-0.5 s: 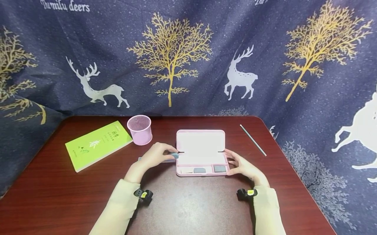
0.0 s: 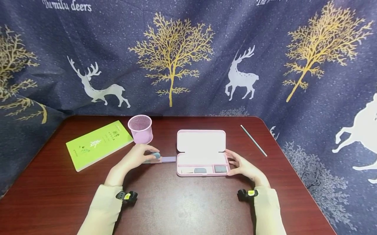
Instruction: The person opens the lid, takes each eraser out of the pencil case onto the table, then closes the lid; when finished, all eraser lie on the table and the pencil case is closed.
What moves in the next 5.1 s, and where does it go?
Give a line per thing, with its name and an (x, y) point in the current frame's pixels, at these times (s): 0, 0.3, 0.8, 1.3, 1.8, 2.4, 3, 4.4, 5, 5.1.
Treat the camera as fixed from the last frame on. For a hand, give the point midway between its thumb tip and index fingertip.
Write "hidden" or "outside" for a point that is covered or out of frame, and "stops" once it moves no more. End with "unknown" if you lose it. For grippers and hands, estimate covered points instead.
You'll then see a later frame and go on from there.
blue rounded eraser: (155, 155) (145, 155) (134, 157) (133, 161) (134, 160) (134, 160) hidden (133, 160) stops
left hand: (156, 155) (146, 154) (135, 157) (134, 161) (134, 160) (134, 157) (147, 153) (212, 164) (221, 168) (221, 169)

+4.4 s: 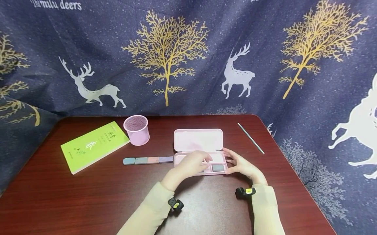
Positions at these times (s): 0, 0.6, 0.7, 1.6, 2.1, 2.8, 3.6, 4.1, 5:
left hand: (209, 163) (219, 167) stops

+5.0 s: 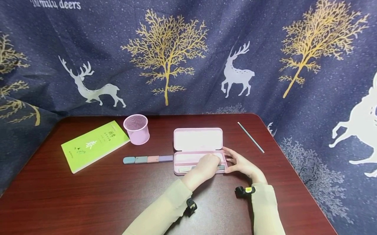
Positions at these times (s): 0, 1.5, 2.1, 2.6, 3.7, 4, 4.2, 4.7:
dark gray rectangular eraser: (221, 168) (209, 159) (185, 158) (172, 158) (166, 169) stops
left hand: (217, 167) (210, 160) (185, 157) (172, 158) (167, 168) stops

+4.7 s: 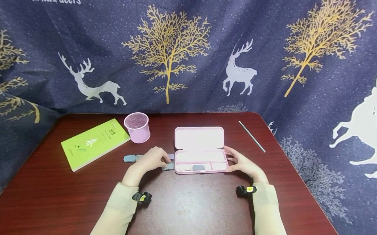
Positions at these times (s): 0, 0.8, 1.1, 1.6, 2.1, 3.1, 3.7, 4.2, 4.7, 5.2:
left hand: (167, 165) (179, 161) (189, 164) (199, 166) stops

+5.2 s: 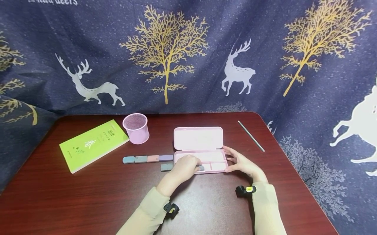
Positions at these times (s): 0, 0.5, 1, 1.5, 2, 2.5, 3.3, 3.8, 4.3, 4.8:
gray rounded eraser: (200, 168) (201, 168) (194, 160) (180, 159) (164, 161) (155, 166) stops
left hand: (200, 167) (201, 167) (194, 160) (180, 158) (164, 161) (156, 166) stops

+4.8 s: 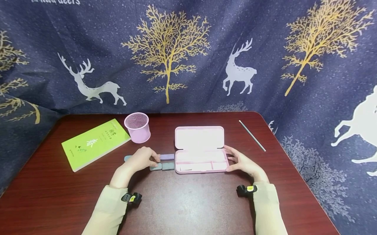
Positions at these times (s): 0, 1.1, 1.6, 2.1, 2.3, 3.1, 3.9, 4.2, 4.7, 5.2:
cream white eraser: (186, 168) (186, 168) (186, 168) (188, 168) (188, 168) (188, 168) (188, 168) (188, 167) (185, 163) (165, 160)
left hand: (157, 164) (186, 164) (189, 167) (188, 168) (189, 167) (188, 166) (188, 167) (188, 167) (185, 165) (165, 161)

